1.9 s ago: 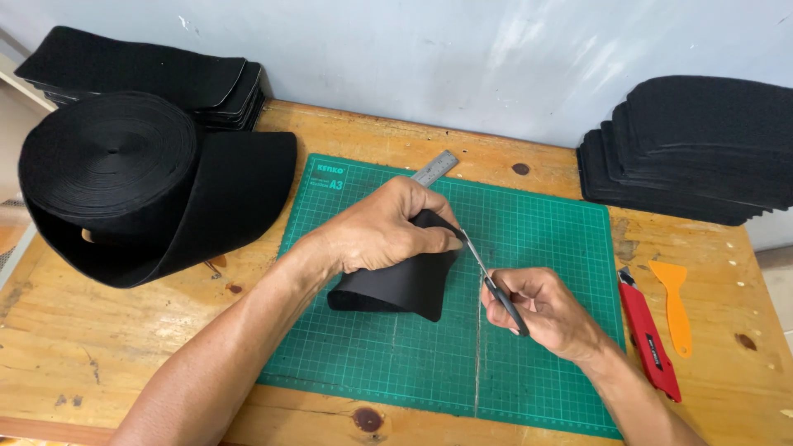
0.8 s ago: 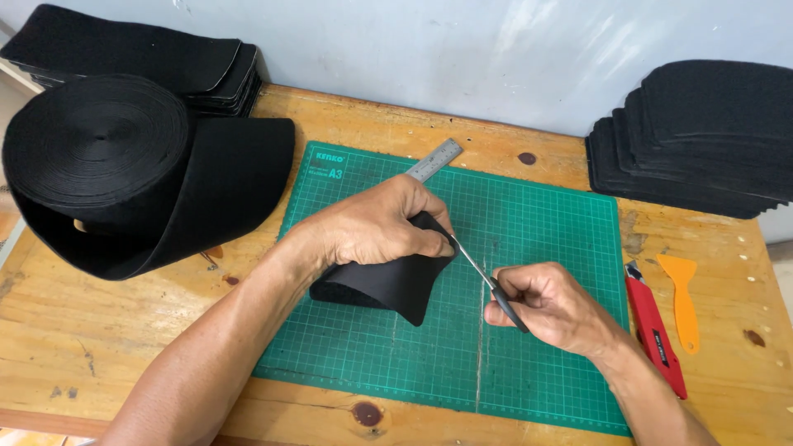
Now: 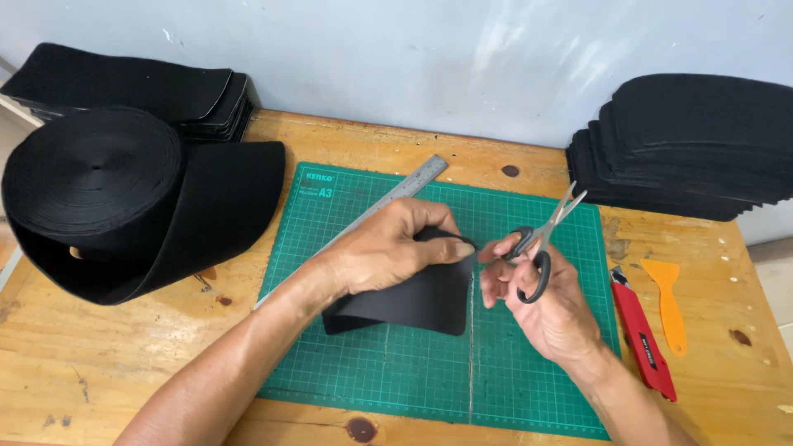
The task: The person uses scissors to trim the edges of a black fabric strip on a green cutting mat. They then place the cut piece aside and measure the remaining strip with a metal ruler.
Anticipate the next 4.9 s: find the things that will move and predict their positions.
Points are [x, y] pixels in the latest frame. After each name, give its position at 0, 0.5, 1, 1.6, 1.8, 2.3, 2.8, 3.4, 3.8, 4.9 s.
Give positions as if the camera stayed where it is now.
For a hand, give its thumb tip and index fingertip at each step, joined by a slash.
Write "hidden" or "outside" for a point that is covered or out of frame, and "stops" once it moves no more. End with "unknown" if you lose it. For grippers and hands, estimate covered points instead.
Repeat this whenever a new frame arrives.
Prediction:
short black fabric piece: [415, 301] [454, 326] [478, 256] [442, 179] [441, 181] [447, 162] [468, 244] [478, 244] [498, 192] [554, 210]
black-handled scissors: [541, 242] [520, 245] [599, 201] [599, 215] [590, 218] [573, 233] [544, 272] stops
left hand: [457, 251]/[456, 262] [489, 257]/[461, 281] [414, 233]/[399, 241] [378, 168]/[376, 159] [375, 167]/[373, 161] [364, 149]/[368, 148] [400, 192]/[412, 197] [401, 234]/[402, 209] [395, 187]/[390, 185] [438, 194]/[434, 158]
right hand: [519, 263]/[497, 250] [495, 273]/[519, 244] [570, 223]/[599, 212] [576, 229]/[589, 247] [569, 235]/[592, 250] [555, 253]/[592, 244] [570, 235]/[545, 240] [557, 239]/[561, 232] [582, 230]/[601, 229] [647, 212]/[682, 190]

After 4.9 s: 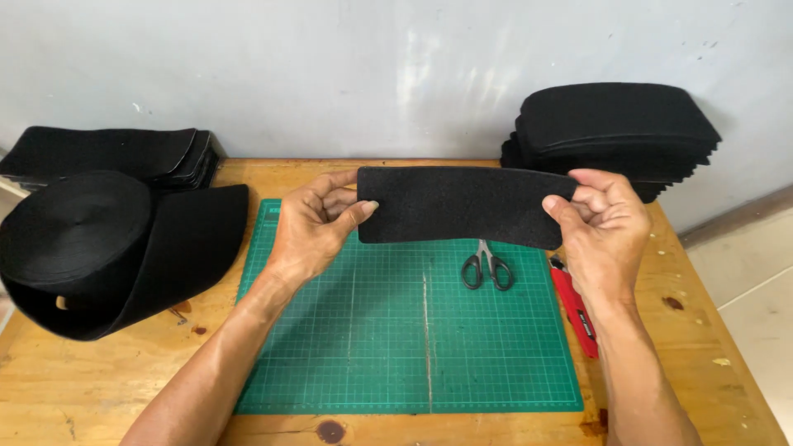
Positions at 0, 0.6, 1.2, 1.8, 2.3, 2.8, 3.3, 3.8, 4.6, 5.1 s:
short black fabric piece: [461, 206] [625, 131] [623, 111] [554, 121] stops
black-handled scissors: [486, 260] [486, 260] [486, 260] [484, 253] [522, 253] [587, 258] [641, 256] [605, 264] [524, 309] [511, 260]
metal ruler: [281, 261] [281, 261] [281, 261] [369, 209] [345, 213] [352, 200] [338, 230] [294, 204] [339, 249] [365, 210]
red utility knife: [575, 310] [575, 310] [575, 310] [575, 310] [593, 306] [600, 294] stops
left hand: [372, 206]/[366, 177] [551, 116]/[531, 117] [555, 94]/[533, 101] [361, 222]/[338, 194] [343, 231]/[337, 231] [336, 218]/[330, 210] [334, 243]/[323, 213] [290, 211]/[297, 193] [336, 256]/[347, 239] [351, 232]/[364, 204]
right hand: [551, 199]/[573, 177] [721, 111]/[766, 98] [698, 87]/[712, 79] [466, 316]/[466, 270] [516, 288]/[520, 279] [574, 268]/[591, 241] [615, 264]/[645, 241] [592, 267]/[602, 253] [579, 242]/[579, 254] [519, 274]/[508, 256]

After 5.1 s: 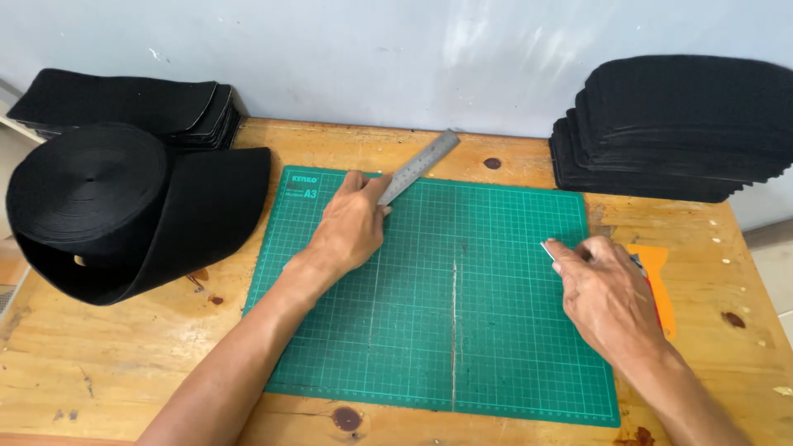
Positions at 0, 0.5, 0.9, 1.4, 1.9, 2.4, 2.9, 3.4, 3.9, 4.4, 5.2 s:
black-handled scissors: [550, 251] [575, 243] [597, 235] [600, 237] stops
metal ruler: [396, 186] [375, 173] stops
roll of black fabric: [93, 202] [93, 202] [93, 202] [93, 202] [126, 202] [123, 204] [112, 214] [93, 244] [73, 200] [82, 201] [122, 181]
left hand: [378, 208]/[394, 178] [368, 182]/[369, 149] [217, 152]/[163, 138] [212, 252]/[131, 201] [240, 346]/[273, 305] [262, 308]/[252, 269] [180, 198]/[100, 199] [150, 282]/[70, 205] [192, 286]/[138, 201] [177, 307]/[197, 319] [227, 282]/[241, 275]
right hand: [559, 268]/[548, 247] [584, 254]/[557, 205] [566, 265]/[555, 240] [564, 266]/[555, 242] [464, 282]/[464, 255] [367, 270]/[358, 225] [473, 336]/[489, 279] [571, 337]/[599, 310] [593, 341]/[612, 343] [582, 351]/[605, 363] [589, 338]/[582, 328]

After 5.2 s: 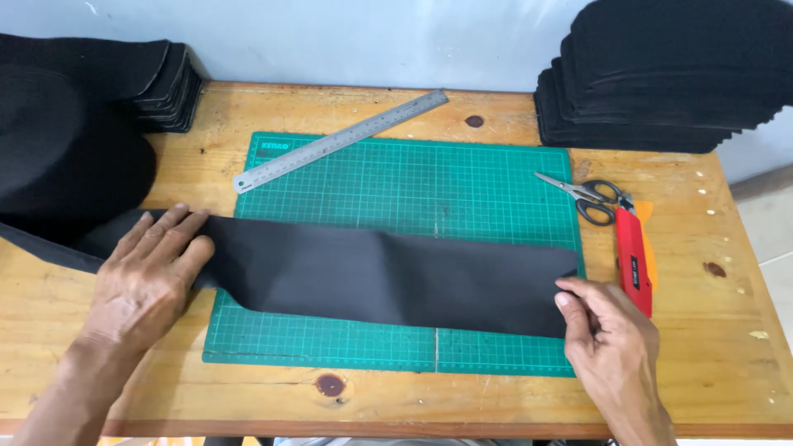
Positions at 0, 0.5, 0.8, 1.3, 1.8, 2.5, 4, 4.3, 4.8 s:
roll of black fabric: [56, 149] [160, 166] [187, 171] [201, 171] [215, 172] [262, 240] stops
left hand: [190, 254]/[204, 247] [437, 325]/[435, 239] [448, 324]/[463, 251] [480, 304]/[488, 238] [501, 320]/[524, 265] [500, 318]/[530, 265] [531, 312]/[549, 248] stops
right hand: [564, 294]/[558, 285] [566, 286]/[562, 276] [563, 287]/[555, 278] [547, 285]/[541, 272] [549, 289]/[545, 269] [555, 305]/[543, 260] [551, 304]/[550, 263] [551, 304]/[550, 263] [563, 297]/[551, 262]

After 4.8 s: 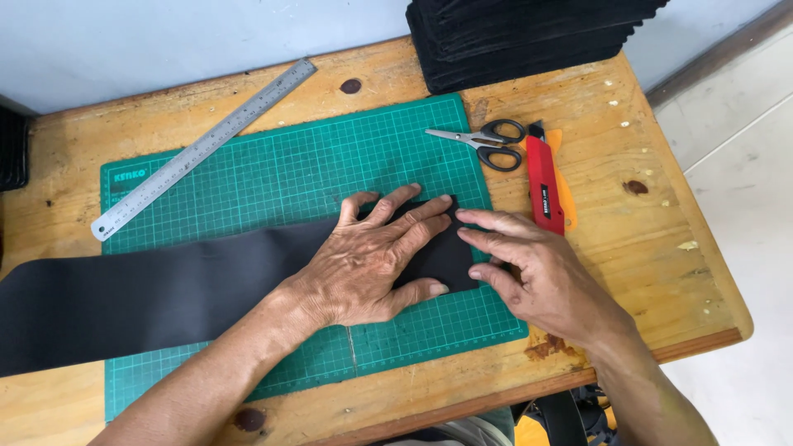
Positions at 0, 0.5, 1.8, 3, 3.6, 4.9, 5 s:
left hand: [441, 290]/[448, 218] [442, 292]/[447, 221] [309, 311]/[331, 252] [284, 322]/[307, 260] [286, 320]/[306, 258] [290, 316]/[308, 259] [289, 314]/[306, 257]
right hand: [469, 267]/[454, 231] [455, 277]/[453, 234] [456, 290]/[448, 247] [463, 285]/[451, 243] stops

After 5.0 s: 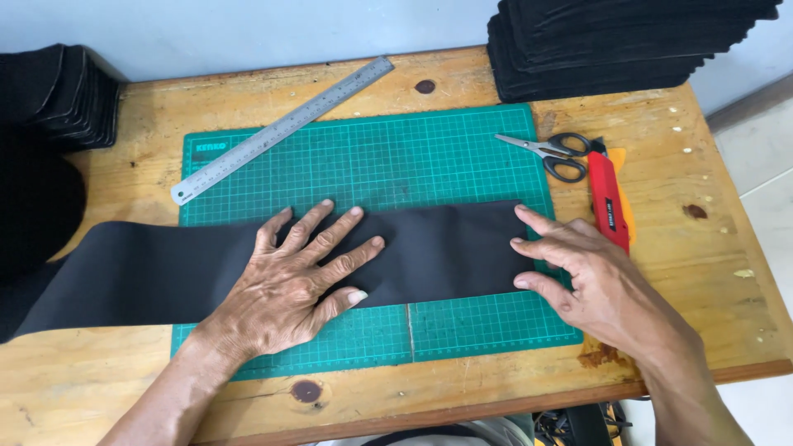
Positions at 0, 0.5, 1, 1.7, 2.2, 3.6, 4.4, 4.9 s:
left hand: [358, 295]/[379, 243] [314, 299]/[334, 245] [314, 301]/[332, 245] [314, 301]/[332, 246] [314, 302]/[330, 245] [314, 300]/[316, 240] stops
right hand: [519, 284]/[511, 249] [524, 280]/[515, 247] [523, 282]/[514, 253] [525, 282]/[515, 246] [525, 282]/[514, 249] [429, 279]/[418, 235] [526, 271]/[503, 223] [526, 278]/[508, 229]

